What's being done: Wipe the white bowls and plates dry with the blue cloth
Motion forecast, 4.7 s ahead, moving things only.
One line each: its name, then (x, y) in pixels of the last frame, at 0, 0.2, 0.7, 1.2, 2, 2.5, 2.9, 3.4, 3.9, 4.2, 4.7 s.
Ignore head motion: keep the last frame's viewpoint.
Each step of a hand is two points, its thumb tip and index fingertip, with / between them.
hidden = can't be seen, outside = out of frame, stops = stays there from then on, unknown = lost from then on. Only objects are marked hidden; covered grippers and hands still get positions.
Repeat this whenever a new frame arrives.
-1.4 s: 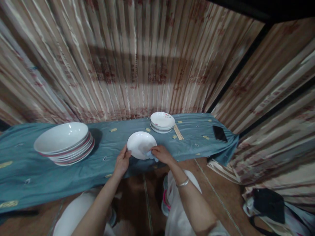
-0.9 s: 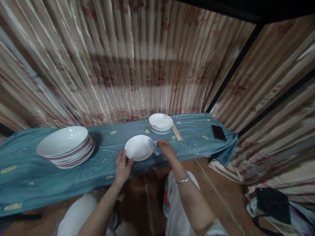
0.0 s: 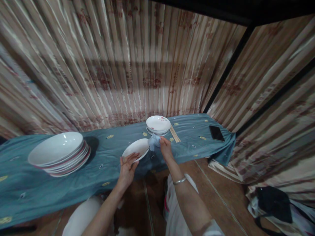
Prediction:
shallow white plate: (136, 150) (137, 149) (131, 150) (131, 150) (128, 151) (129, 153) (129, 154) stops
light blue cloth: (155, 142) (155, 141) (142, 138) (127, 139) (116, 144) (137, 136) (140, 141) (143, 149) (130, 152) (129, 148) (134, 145)
left hand: (137, 161)/(141, 157) (135, 159)/(135, 156) (123, 154)/(125, 151) (121, 153)/(124, 150) (120, 153)/(119, 153) (120, 151)/(122, 150) (120, 154)/(121, 152) (120, 157)/(121, 154) stops
right hand: (160, 140)/(155, 139) (162, 139)/(157, 138) (143, 143)/(143, 133) (119, 150)/(116, 143) (112, 155)/(108, 150) (129, 138)/(128, 135) (136, 146)/(137, 140) (135, 157)/(137, 150) (123, 161)/(122, 154) (121, 156)/(121, 149) (132, 148)/(132, 142)

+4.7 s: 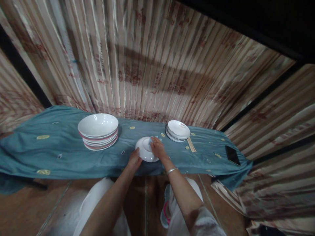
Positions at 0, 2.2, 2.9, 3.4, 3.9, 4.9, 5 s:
light blue cloth: (153, 141) (139, 138) (145, 137) (157, 139) (160, 148) (143, 149) (142, 148)
right hand: (151, 143)/(151, 138) (136, 148)/(135, 148) (147, 136)/(145, 137) (158, 141)/(155, 139) (158, 150)/(160, 146) (141, 162)/(137, 155) (141, 160)/(136, 154)

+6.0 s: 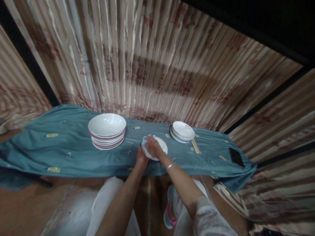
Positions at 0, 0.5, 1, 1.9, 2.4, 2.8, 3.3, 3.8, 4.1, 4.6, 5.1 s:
light blue cloth: (146, 140) (155, 141) (159, 148) (148, 137) (151, 138) (160, 140) (162, 147) (160, 153) (157, 154) (148, 150) (144, 143)
right hand: (146, 144)/(144, 139) (155, 143)/(156, 137) (157, 153)/(157, 146) (141, 146)/(141, 145) (151, 137)/(151, 138) (161, 140)/(159, 138) (163, 149)/(164, 144) (157, 158)/(162, 150) (156, 166)/(155, 153) (147, 162)/(142, 154) (146, 148)/(143, 142)

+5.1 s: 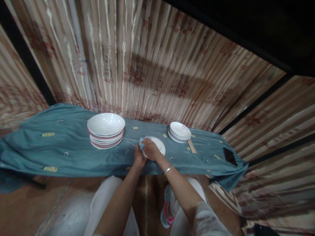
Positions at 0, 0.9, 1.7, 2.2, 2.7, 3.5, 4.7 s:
shallow white plate: (154, 148) (153, 148) (159, 139) (167, 144) (155, 147) stops
light blue cloth: (142, 143) (154, 151) (163, 144) (183, 146) (171, 147) (164, 139) hidden
left hand: (138, 145)/(145, 142) (139, 145)/(146, 142) (148, 141)/(152, 141) (149, 143)/(153, 144) (144, 145)/(147, 144) (142, 146)/(141, 143) (137, 144)/(145, 144)
right hand: (144, 148)/(141, 142) (156, 157)/(154, 148) (162, 148)/(164, 140) (180, 145)/(176, 147) (171, 145)/(166, 149) (165, 140)/(164, 142) unknown

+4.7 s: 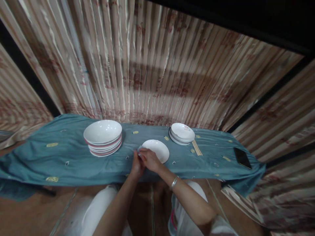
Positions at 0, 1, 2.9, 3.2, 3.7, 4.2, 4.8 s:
shallow white plate: (155, 152) (155, 152) (182, 129) stops
light blue cloth: hidden (173, 157) (187, 147) (185, 147) (182, 147) (181, 148) (164, 154)
left hand: (137, 149)/(145, 149) (144, 152)/(145, 149) (177, 128)/(174, 128) (180, 129)/(177, 130) (180, 132)/(173, 127) (177, 138)/(172, 134) (150, 149)/(143, 145)

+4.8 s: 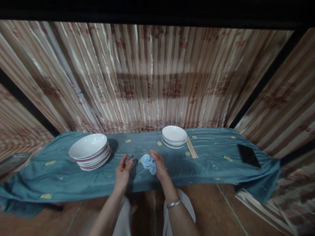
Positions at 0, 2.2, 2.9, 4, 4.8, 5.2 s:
light blue cloth: (149, 163) (126, 170) (151, 164) (144, 169) (143, 153) (151, 153)
white bowl: (88, 146) (119, 145) (145, 160) (150, 161) stops
left hand: (133, 160)/(128, 156) (106, 156)/(95, 145) (137, 166)/(134, 155) (137, 158)/(139, 154) stops
right hand: (151, 153)/(149, 151) (128, 155)/(133, 143) (151, 155)/(151, 153) (145, 170)/(140, 164) (145, 153)/(143, 147) (152, 154)/(151, 150)

